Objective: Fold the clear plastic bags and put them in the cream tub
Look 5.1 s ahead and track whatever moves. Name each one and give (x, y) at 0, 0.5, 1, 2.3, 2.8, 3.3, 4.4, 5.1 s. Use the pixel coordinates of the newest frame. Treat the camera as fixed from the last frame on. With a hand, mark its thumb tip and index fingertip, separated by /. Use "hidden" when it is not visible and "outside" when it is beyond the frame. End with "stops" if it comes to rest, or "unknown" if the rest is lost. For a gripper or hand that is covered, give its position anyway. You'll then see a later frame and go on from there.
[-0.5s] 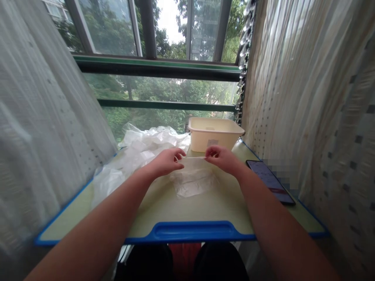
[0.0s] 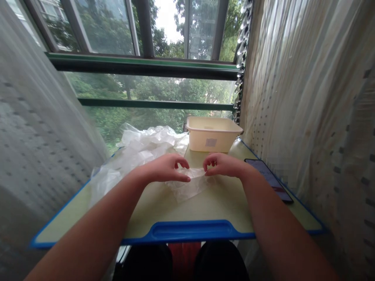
clear plastic bag: (193, 183) (195, 178) (191, 187) (197, 185) (190, 187) stops
left hand: (190, 179)/(189, 169) (192, 171)/(192, 156) (190, 159)/(188, 157) (197, 166)/(196, 168) (191, 154)/(191, 156) (187, 150)/(188, 151) (195, 155)/(191, 153) (188, 153)/(191, 150)
right hand: (206, 174)/(205, 171) (203, 161)/(202, 161) (201, 158)/(202, 161) (205, 159)/(204, 159) (203, 165)/(201, 165) (199, 170)/(195, 167) (195, 158)/(197, 161) (198, 170)/(194, 170)

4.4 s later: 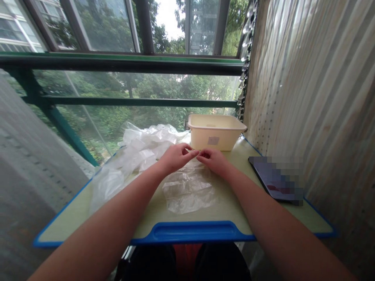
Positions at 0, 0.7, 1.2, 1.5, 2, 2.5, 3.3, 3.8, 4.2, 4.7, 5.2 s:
clear plastic bag: (189, 186) (189, 186) (189, 190) (190, 192) (192, 197) (191, 196) (190, 192) (189, 189) (190, 180) (190, 208) (187, 204)
left hand: (197, 154)/(193, 152) (190, 152)/(193, 149) (193, 162)/(195, 159) (195, 170)/(199, 163) (194, 174)/(198, 177) (191, 170)/(197, 172) (186, 170)/(180, 166) (185, 163)/(182, 162) (183, 163)/(183, 163) (184, 188)/(185, 175) (186, 173)/(185, 175)
right hand: (198, 157)/(199, 160) (201, 170)/(196, 169) (199, 172)/(196, 170) (203, 163)/(197, 163) (200, 172)/(197, 170) (199, 175)/(196, 173) (197, 169)/(197, 165) (200, 163)/(199, 162) (199, 162)/(196, 163) (201, 181)/(200, 182) (194, 181)/(194, 171)

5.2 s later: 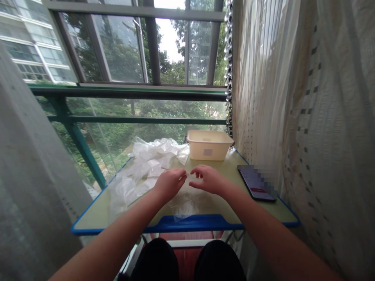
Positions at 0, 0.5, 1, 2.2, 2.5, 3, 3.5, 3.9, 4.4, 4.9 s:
clear plastic bag: (186, 200) (188, 199) (188, 209) (182, 212) (179, 215) (186, 218) (188, 215) (187, 217) (186, 214) (184, 201)
left hand: (185, 177)/(185, 179) (184, 193)/(181, 173) (189, 224)/(186, 200) (178, 232)/(170, 226) (177, 234)/(176, 209) (179, 234)/(179, 219) (177, 208)/(178, 197) (175, 199)/(173, 201) (175, 198)/(174, 197) (176, 183)/(176, 185)
right hand: (191, 182)/(192, 175) (192, 182)/(192, 183) (198, 206)/(197, 205) (187, 229)/(187, 220) (186, 231)/(184, 218) (197, 210)/(193, 200) (200, 206)/(194, 196) (197, 201)/(195, 201) (191, 202)/(189, 194) (186, 192)/(186, 191)

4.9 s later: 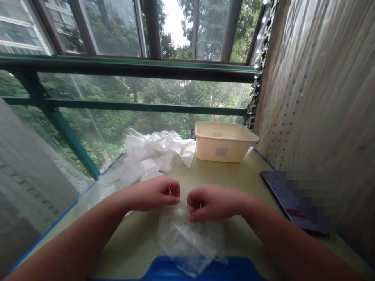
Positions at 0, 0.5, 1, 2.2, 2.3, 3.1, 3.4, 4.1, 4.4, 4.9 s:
clear plastic bag: (190, 236) (185, 215) (190, 214) (180, 218) (179, 223) (182, 209) (185, 204) (184, 207) (188, 207) (200, 211)
left hand: (177, 202)/(177, 203) (172, 188)/(165, 192) (174, 194)/(171, 197) (178, 209)/(177, 206) (177, 214)/(177, 210) (176, 195)/(176, 198) (178, 206)/(177, 195) (177, 205)/(176, 190) (183, 211)/(184, 188) (189, 229)/(204, 223)
right hand: (193, 222)/(192, 216) (190, 201)/(192, 200) (198, 198)/(203, 208) (194, 189)/(190, 177) (190, 209)/(185, 194) (195, 196)/(192, 196) (197, 195)/(196, 196) (199, 199)/(191, 191) (200, 199)/(191, 193) (200, 204)/(192, 195)

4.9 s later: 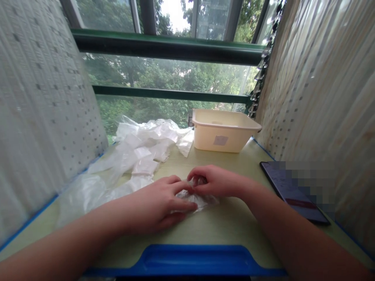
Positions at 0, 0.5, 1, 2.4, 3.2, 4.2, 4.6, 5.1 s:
clear plastic bag: (196, 199) (195, 202) (185, 196) (177, 187) (181, 187) (180, 189) (185, 190) (190, 192)
left hand: (185, 217)/(201, 211) (181, 231)/(201, 208) (179, 193)/(176, 175) (175, 194)/(181, 180) (174, 193)/(179, 196) (164, 192)/(165, 190) (169, 188)/(174, 183) (175, 163)/(175, 160)
right hand: (197, 192)/(189, 183) (197, 194)/(191, 182) (199, 182)/(196, 180) (199, 192)/(198, 198) (191, 188)/(187, 186) (195, 192)/(189, 181) (197, 196)/(195, 190) (191, 188)/(188, 189)

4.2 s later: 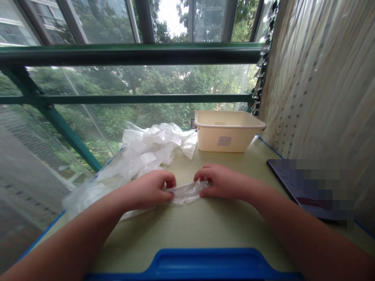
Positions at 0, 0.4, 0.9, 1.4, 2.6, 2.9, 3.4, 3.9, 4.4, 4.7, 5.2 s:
clear plastic bag: (186, 193) (192, 194) (196, 196) (192, 173) (188, 181) (186, 183) (185, 185) (182, 192) (191, 197) (189, 196) (193, 200)
left hand: (171, 196)/(172, 194) (175, 192)/(180, 186) (181, 167)/(180, 163) (189, 176)/(192, 173) (181, 161)/(183, 162) (183, 164)/(182, 167) (181, 158)/(187, 164) (187, 170)/(191, 169) (191, 169)/(197, 175) (190, 168)/(198, 175) (191, 170)/(196, 177)
right hand: (202, 195)/(195, 184) (204, 199)/(202, 193) (197, 192)/(194, 192) (193, 170)/(193, 170) (186, 182)/(184, 170) (185, 185)/(184, 171) (185, 186)/(182, 175) (189, 171)/(188, 172) (193, 166)/(190, 162) (195, 165)/(190, 164) (196, 170)/(187, 168)

